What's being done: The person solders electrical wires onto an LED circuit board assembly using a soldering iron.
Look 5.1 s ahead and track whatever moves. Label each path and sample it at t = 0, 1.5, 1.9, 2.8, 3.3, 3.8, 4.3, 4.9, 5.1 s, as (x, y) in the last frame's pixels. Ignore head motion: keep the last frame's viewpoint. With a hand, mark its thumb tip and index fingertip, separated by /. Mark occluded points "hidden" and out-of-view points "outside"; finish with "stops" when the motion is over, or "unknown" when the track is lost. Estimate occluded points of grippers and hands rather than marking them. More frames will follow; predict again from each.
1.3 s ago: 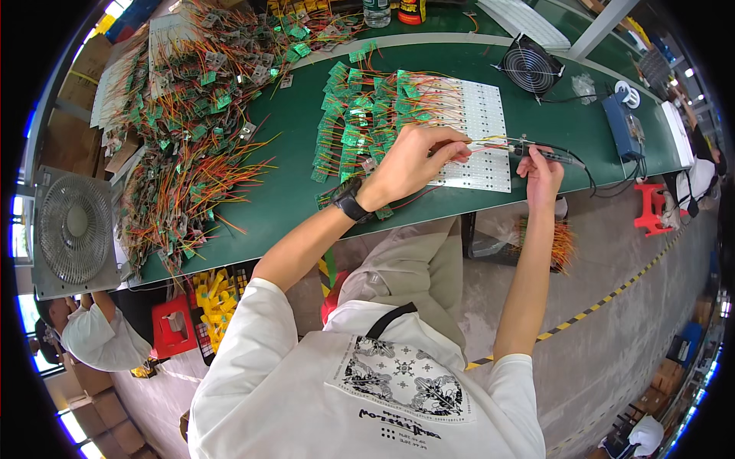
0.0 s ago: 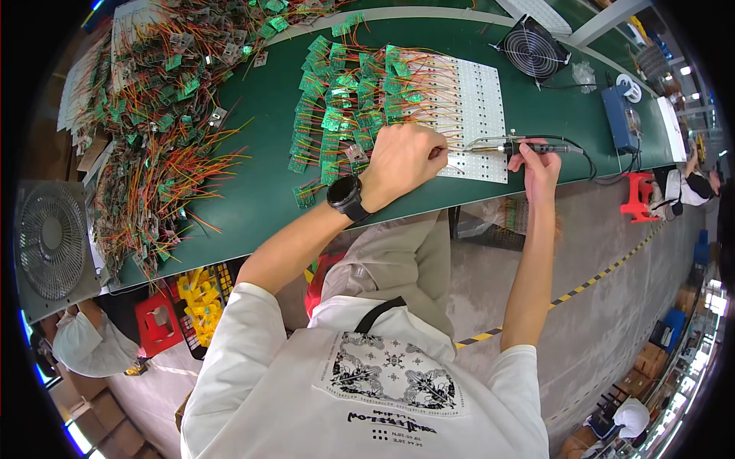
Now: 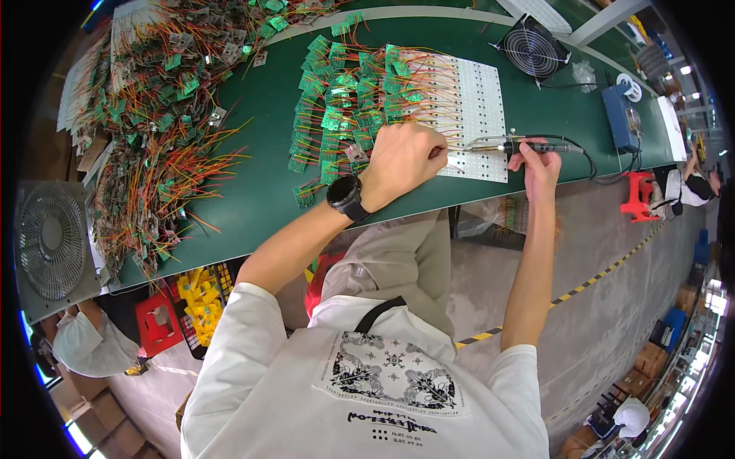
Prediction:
left hand: (440, 151)/(436, 150) (449, 165)/(443, 159) (447, 152)/(439, 147) (446, 152)/(438, 146) (447, 153)/(439, 148) (447, 151)/(440, 146) (327, 155)/(325, 143) (174, 180)/(164, 178) (165, 188)/(155, 183)

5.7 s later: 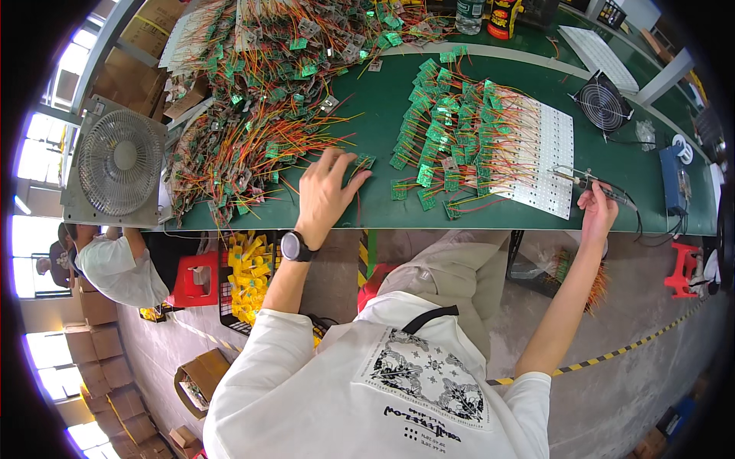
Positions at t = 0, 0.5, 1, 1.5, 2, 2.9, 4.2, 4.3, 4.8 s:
small green circuit board with red and yellow wires: (364, 162) (360, 168) (330, 172) (339, 184) (336, 188) (342, 179) (345, 189) (353, 185) (396, 171)
left hand: (352, 167)/(351, 157) (356, 177)/(368, 162) (340, 176)/(338, 165) (337, 179)/(336, 179) (340, 179)/(338, 168) (340, 164)/(344, 162) (347, 172)/(351, 164) (350, 166)/(351, 157) (393, 147)/(396, 141)

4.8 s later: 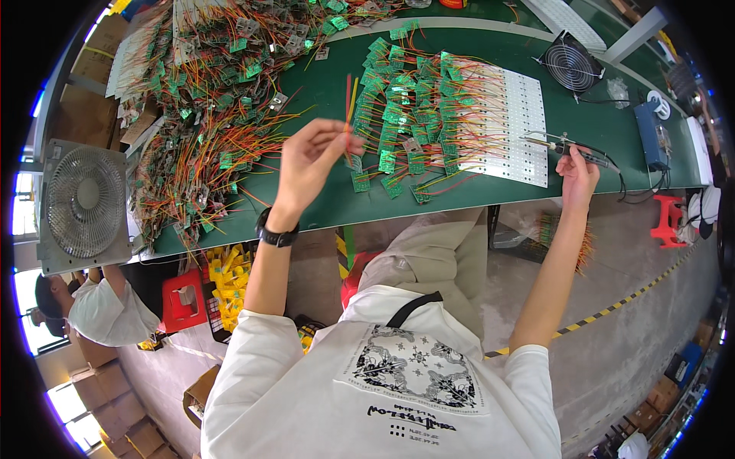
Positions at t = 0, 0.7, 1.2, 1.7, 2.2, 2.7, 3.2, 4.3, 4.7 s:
soldering iron: (573, 150) (574, 151) (572, 152) (573, 158) (569, 166) stops
left hand: (347, 137)/(351, 130) (504, 142)/(508, 140) (495, 161)/(492, 157) (489, 166)/(486, 165) (488, 168)/(486, 164) (487, 167)/(486, 163) (489, 166)/(487, 162) (493, 183)/(492, 173) (491, 171)/(493, 162)
right hand: (574, 147)/(570, 142) (573, 148)/(569, 145) (571, 148)/(568, 144) (571, 155)/(570, 149) (567, 165)/(564, 157) stops

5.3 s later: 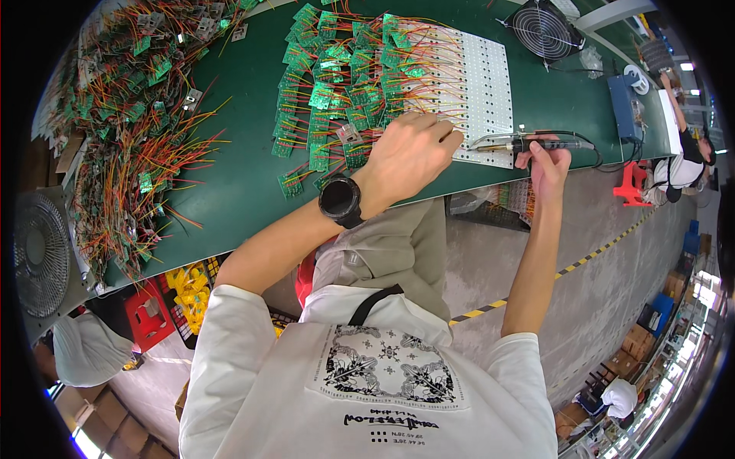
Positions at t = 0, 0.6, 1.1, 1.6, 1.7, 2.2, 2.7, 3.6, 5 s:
small green circuit board with red and yellow wires: hidden hidden hidden hidden hidden hidden (172, 208) (240, 222) hidden
left hand: (444, 156)/(444, 144) (444, 155)/(445, 143) (445, 152)/(446, 141) (355, 166)/(352, 145) (265, 171)/(261, 160) (166, 186)/(159, 184) (180, 185)/(173, 184) (240, 202)/(238, 194) (449, 169)/(447, 164)
right hand: (534, 143)/(529, 135) (532, 144)/(528, 135) (536, 142)/(533, 133) (545, 139)/(541, 131) (545, 136)/(541, 129) (547, 133)/(541, 127) (548, 133)/(543, 126) (547, 135)/(543, 128) (543, 139)/(540, 130)

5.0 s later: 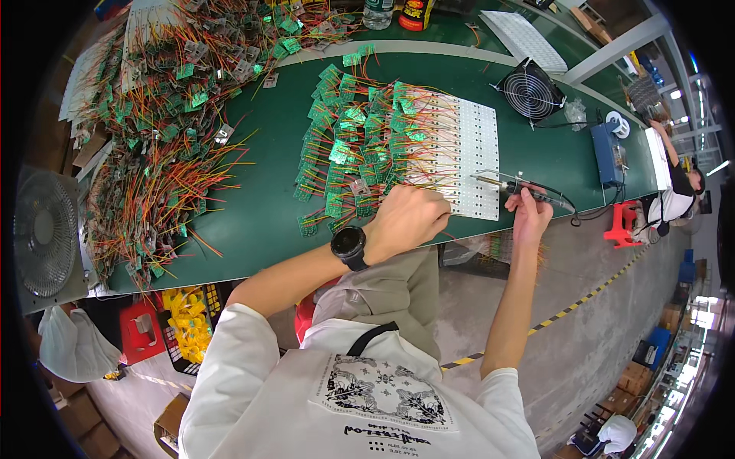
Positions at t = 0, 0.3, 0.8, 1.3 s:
right hand: (525, 189)/(524, 180) (521, 198)/(521, 189) (518, 203)/(517, 192) (517, 202)/(514, 193)

